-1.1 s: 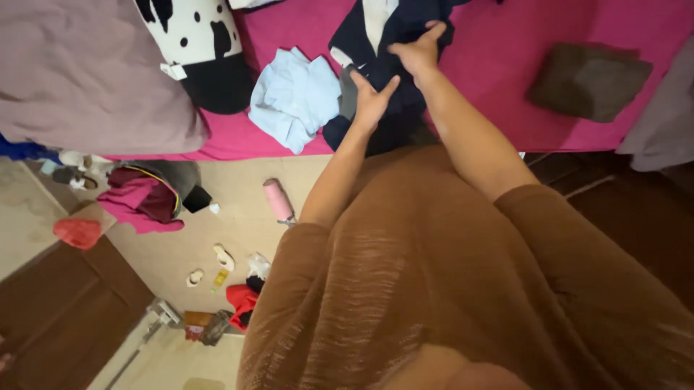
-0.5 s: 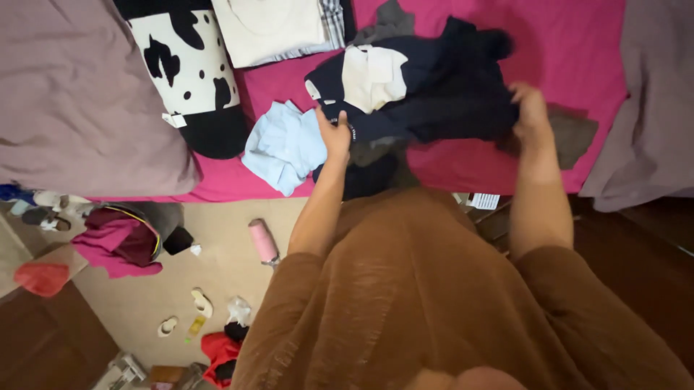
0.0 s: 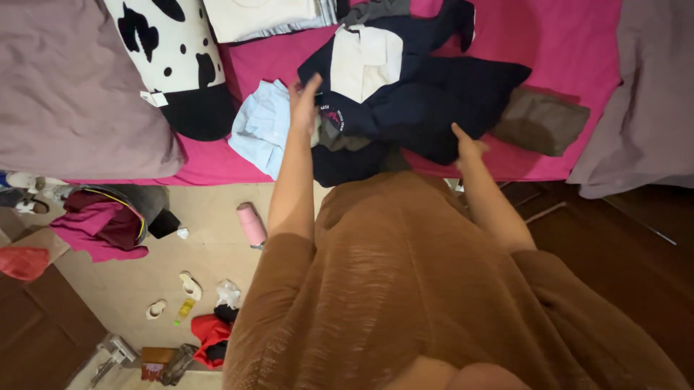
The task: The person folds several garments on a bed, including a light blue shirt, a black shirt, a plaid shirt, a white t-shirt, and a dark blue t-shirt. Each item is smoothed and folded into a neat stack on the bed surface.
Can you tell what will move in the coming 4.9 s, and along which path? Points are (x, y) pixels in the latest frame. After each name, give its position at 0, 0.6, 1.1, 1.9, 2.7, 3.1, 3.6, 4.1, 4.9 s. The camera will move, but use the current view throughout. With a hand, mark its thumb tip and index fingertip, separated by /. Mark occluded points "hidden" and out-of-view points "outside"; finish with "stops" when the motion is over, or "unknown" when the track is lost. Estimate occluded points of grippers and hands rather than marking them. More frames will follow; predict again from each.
navy polo shirt with white collar: (423, 92) (422, 51) (378, 99) (387, 112) (379, 104) (385, 107) (384, 135) (387, 137) (363, 137)
left hand: (320, 78)/(303, 76) (269, 103)/(274, 75) (300, 165)/(295, 174) (291, 162)/(279, 164) (251, 83)/(232, 76) (313, 170)/(290, 171) (292, 167)/(282, 168) (342, 160)/(324, 134) (317, 161)/(304, 143)
right hand: (447, 124)/(465, 130) (569, 22)/(560, 13) (451, 106)/(456, 106) (459, 114)/(484, 94) (461, 46)/(485, 22) (443, 145)/(454, 143) (442, 165)/(449, 157) (416, 177)/(423, 153) (409, 150)/(424, 138)

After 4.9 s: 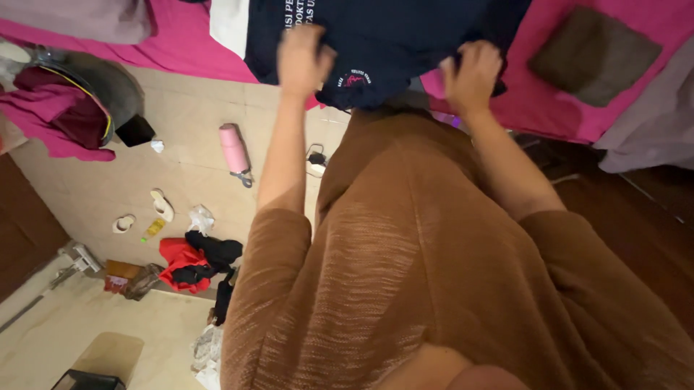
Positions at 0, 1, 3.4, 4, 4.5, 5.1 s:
navy polo shirt with white collar: (388, 32) (398, 36) (398, 43) (394, 49) (405, 36) (410, 32)
left hand: (326, 54)/(315, 25) (321, 50)/outside unknown
right hand: (440, 60)/(460, 48) (486, 58)/(478, 47) (370, 122)/(353, 95) (475, 50)/(486, 45) (349, 33)/(342, 9) (332, 44)/(313, 33)

